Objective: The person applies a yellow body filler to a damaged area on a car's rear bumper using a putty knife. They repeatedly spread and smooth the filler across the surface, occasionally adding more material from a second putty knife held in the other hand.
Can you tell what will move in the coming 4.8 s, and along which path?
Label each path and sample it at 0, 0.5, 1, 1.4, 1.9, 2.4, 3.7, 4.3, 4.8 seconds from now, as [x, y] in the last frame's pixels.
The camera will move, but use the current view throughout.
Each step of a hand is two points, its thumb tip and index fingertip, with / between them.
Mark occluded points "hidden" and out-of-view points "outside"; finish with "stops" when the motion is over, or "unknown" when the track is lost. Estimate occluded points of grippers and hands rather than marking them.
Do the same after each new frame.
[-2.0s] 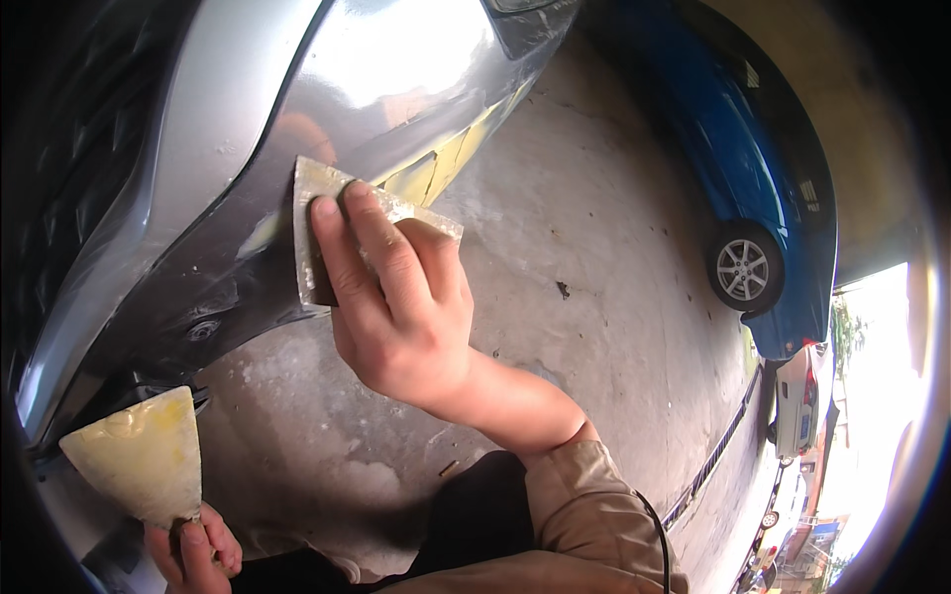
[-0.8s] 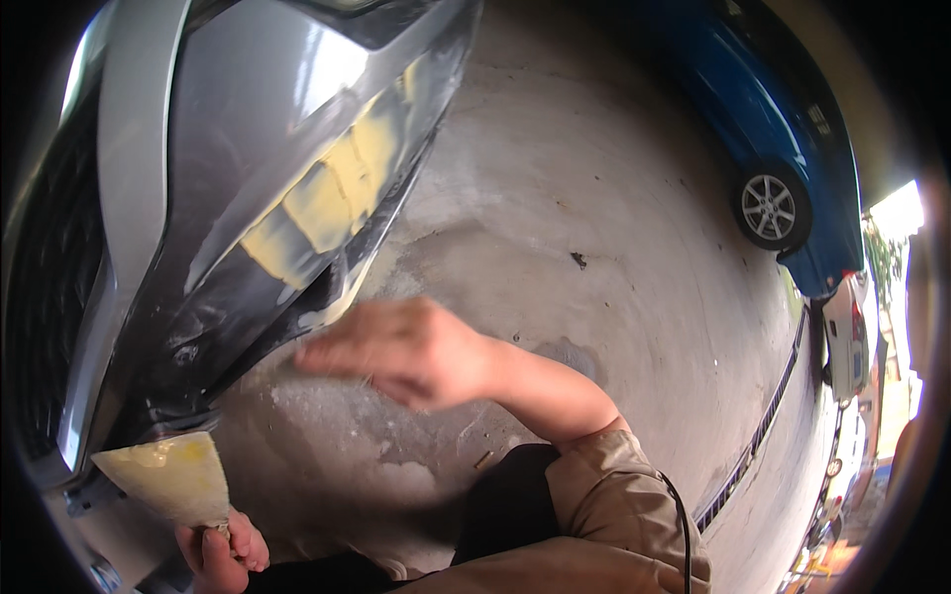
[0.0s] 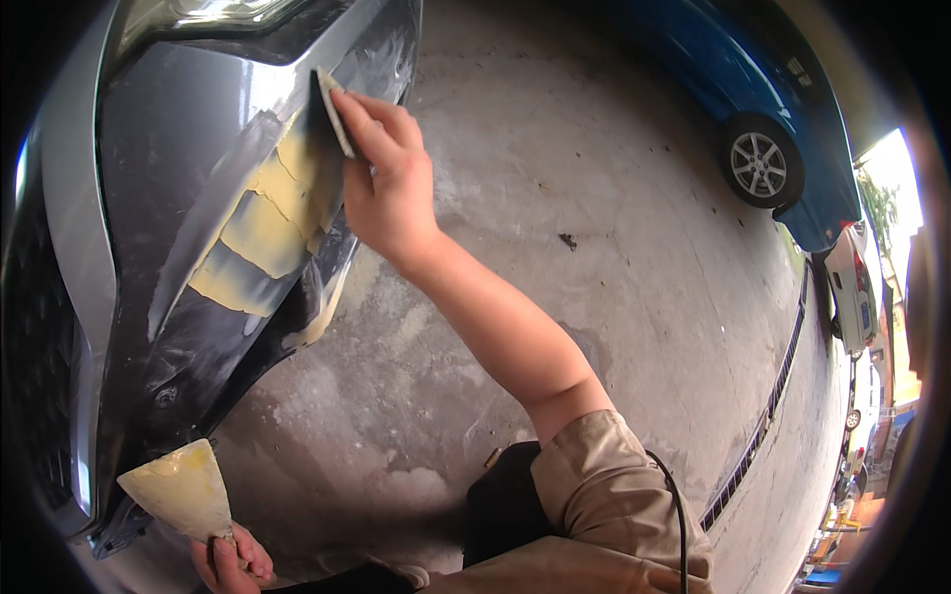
flat metal filler spreader: [336, 114] [382, 92] [318, 151] [279, 223] [241, 305] [226, 349] [409, 136] [353, 148] [316, 215]
putty knife with yellow filler: [186, 495] [187, 493] [180, 501] [180, 509] [182, 514] [184, 519] [184, 500] [174, 509] [174, 516]
left hand: [223, 528]/[240, 550] [212, 529]/[225, 530] [203, 533]/[222, 540] [212, 537]/[233, 559] [211, 544]/[231, 566] [208, 552]/[216, 541] [208, 535]/[225, 537] [201, 541]/[225, 565] [198, 549]/[226, 566]
right hand: [356, 162]/[333, 98] [396, 135]/[378, 75] [341, 192]/[313, 123] [296, 265]/[258, 201] [255, 328]/[209, 291] [240, 378]/[196, 352] [417, 155]/[400, 101] [360, 189]/[344, 125] [328, 256]/[312, 193]

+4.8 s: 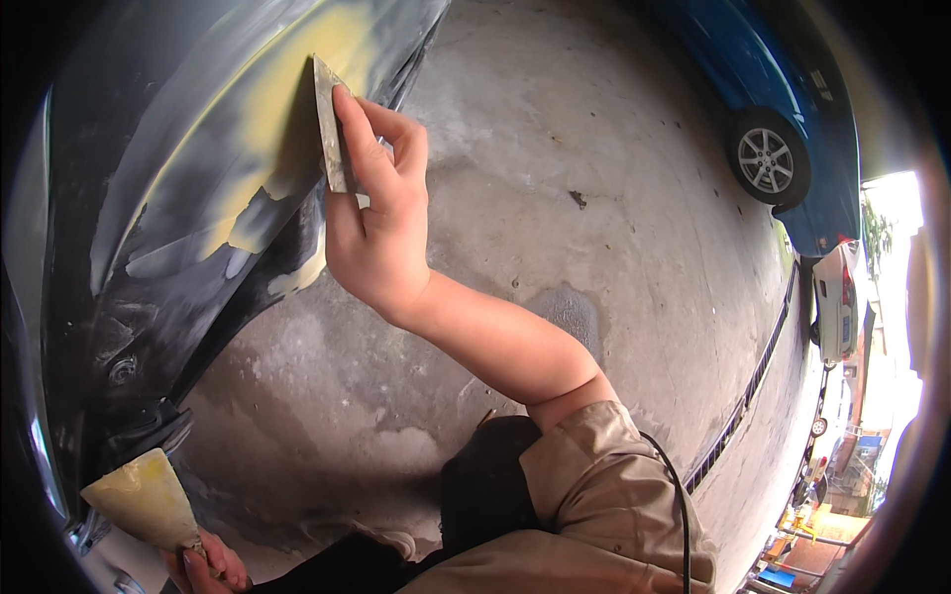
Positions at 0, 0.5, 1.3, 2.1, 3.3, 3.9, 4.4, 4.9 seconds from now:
flat metal filler spreader: [333, 126] [285, 209] [243, 288] [334, 491] outside [347, 36] [309, 349] [309, 349]
putty knife with yellow filler: [150, 505] [150, 510] [155, 509] [254, 487] [190, 480] [190, 485] [331, 508] [264, 481]
left hand: [180, 544]/[211, 558] [181, 553]/[215, 564] [181, 546]/[203, 550] [286, 534]/[297, 507] [214, 518]/[221, 509] [212, 525]/[221, 518] [323, 565]/[342, 563] [270, 555]/[304, 542]
right hand: [339, 180]/[333, 96] [298, 259]/[268, 183] [256, 319]/[215, 280] [331, 489]/[266, 488] [452, 27]/outside [384, 92]/[352, 8] [293, 331]/[197, 354] [288, 440]/[239, 442]

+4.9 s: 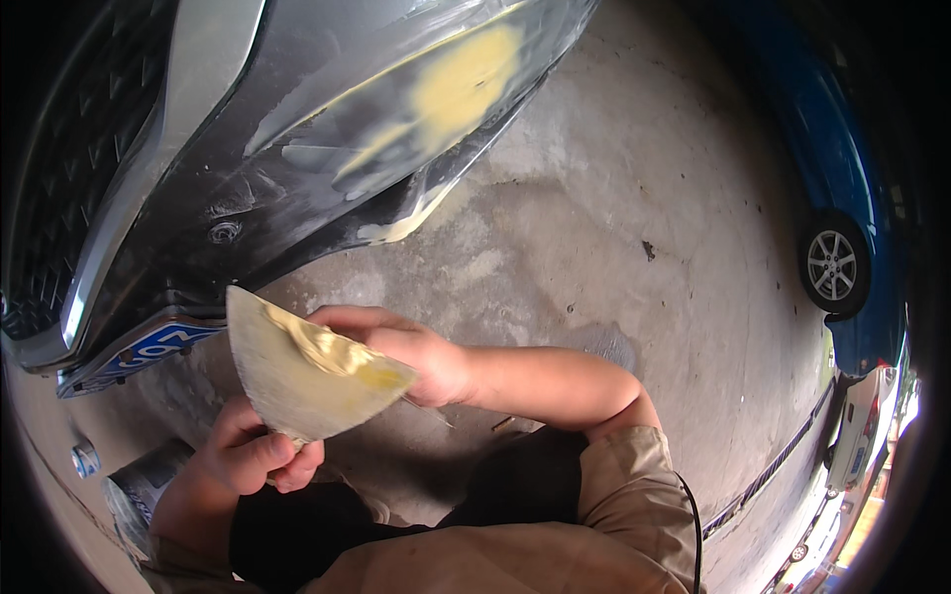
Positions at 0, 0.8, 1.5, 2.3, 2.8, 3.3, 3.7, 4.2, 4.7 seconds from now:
flat metal filler spreader: [412, 262] [419, 257] [396, 282] [539, 61] [471, 124] [406, 181] [368, 214] [326, 264] [379, 373]
putty knife with yellow filler: [305, 374] [307, 368] [247, 373] [208, 371] [190, 381] [188, 395] [193, 395] [210, 379] [265, 394]
left hand: [278, 439]/[311, 445] [292, 427]/[310, 433] [250, 420]/[266, 403] [203, 418]/[222, 408] [189, 420]/[206, 424] [183, 430]/[205, 429] [188, 432]/[208, 432] [215, 428]/[232, 434] [261, 429]/[278, 422]
right hand: [346, 344]/[293, 339] [430, 322]/[469, 265] [408, 286]/[396, 248] [536, 95]/[546, 58] [466, 166]/[485, 109] [393, 214]/[412, 158] [364, 237]/[360, 192] [341, 290]/[318, 245] [400, 369]/[347, 349]

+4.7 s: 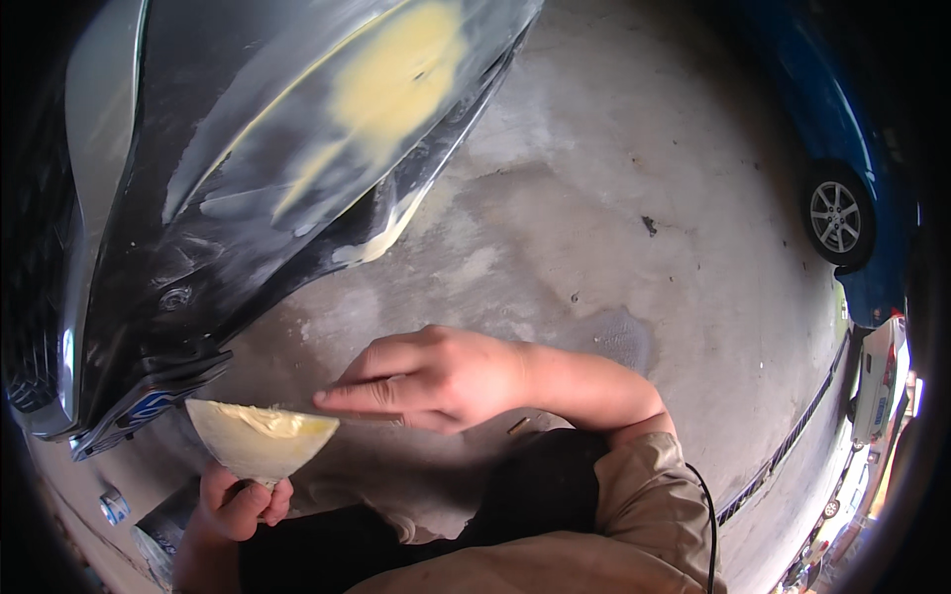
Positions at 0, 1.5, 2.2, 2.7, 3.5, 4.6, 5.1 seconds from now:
flat metal filler spreader: [364, 416] outside outside [469, 52] [309, 234] [298, 347] [525, 90]
putty knife with yellow filler: [260, 443] [233, 415] [224, 409] [224, 417] [225, 438] [260, 442] [209, 415]
left hand: [260, 479]/[278, 468] [234, 461]/[245, 439] [225, 455]/[238, 427] [228, 462]/[240, 445] [228, 488]/[247, 447] [261, 494]/[273, 460] [227, 468]/[238, 453]
right hand: [388, 406]/[324, 398] [553, 29]/outside [544, 21]/outside [466, 98]/[468, 19] [323, 264]/[283, 207] [361, 384]/[299, 351] [508, 129]/[524, 74]

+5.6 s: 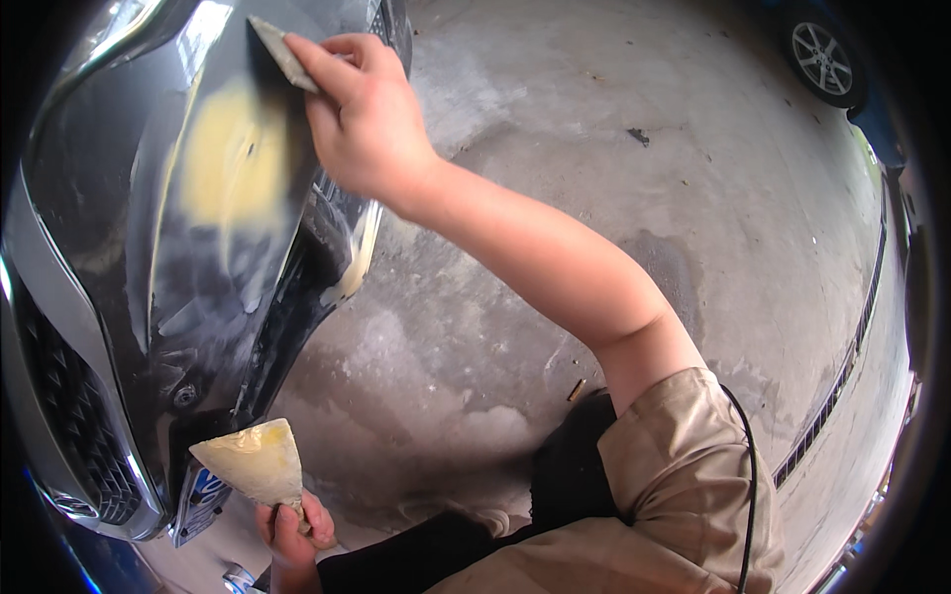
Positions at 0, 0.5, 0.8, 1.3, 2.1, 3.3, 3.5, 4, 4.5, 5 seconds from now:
flat metal filler spreader: [285, 56] [258, 229] [281, 288] [319, 466] [281, 324] [321, 36] [311, 48] [296, 91] [282, 145] [274, 203]
putty knife with yellow filler: [257, 463] [257, 464] [258, 463] [276, 463] [220, 457] [248, 455] stops
left hand: [283, 508]/[291, 492] [281, 508]/[293, 496] [284, 505]/[296, 494] [305, 501]/[328, 507] [267, 492]/[275, 497] [272, 490]/[286, 495] stops
right hand: [320, 95]/[294, 45] [302, 263]/[244, 215] [318, 315]/[259, 291] [354, 432]/[288, 456] [354, 327]/[294, 309] [350, 65]/[314, 23] [347, 83]/[309, 38] [339, 125]/[296, 77] [327, 186]/[272, 130] [309, 231]/[254, 183]

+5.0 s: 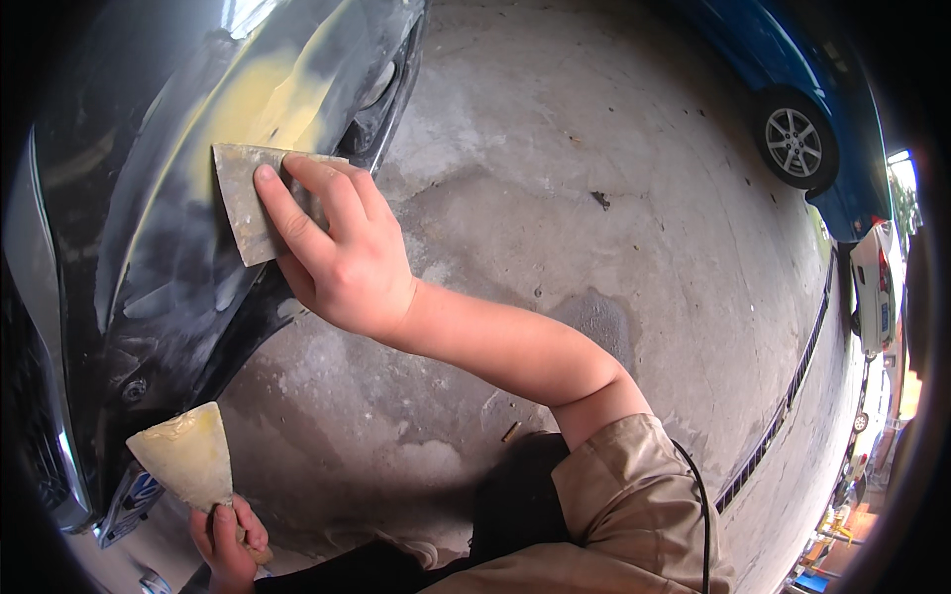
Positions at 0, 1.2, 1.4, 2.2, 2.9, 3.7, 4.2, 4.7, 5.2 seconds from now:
flat metal filler spreader: [272, 198] [277, 451] [297, 405] [398, 108] [368, 42] [295, 133] [273, 193] [248, 293] [234, 440]
putty knife with yellow filler: [187, 459] [231, 479] [191, 478] [162, 466] [171, 461] [174, 463] [173, 462] [179, 465] [241, 484]
left hand: [218, 502]/[227, 506] [257, 520]/[275, 519] [235, 518]/[246, 517] [197, 504]/[208, 506] [200, 500]/[216, 509] [202, 504]/[215, 513] [202, 502]/[217, 512] [216, 506]/[229, 515] [262, 532]/[277, 525]
right hand: [295, 236]/[263, 169] [329, 432]/[253, 443] [346, 399]/[283, 387] [407, 151]/[383, 105] [380, 79]/[362, 31] [330, 187]/[299, 115] [295, 238]/[263, 173] [279, 317]/[235, 283] [301, 447]/[239, 433]

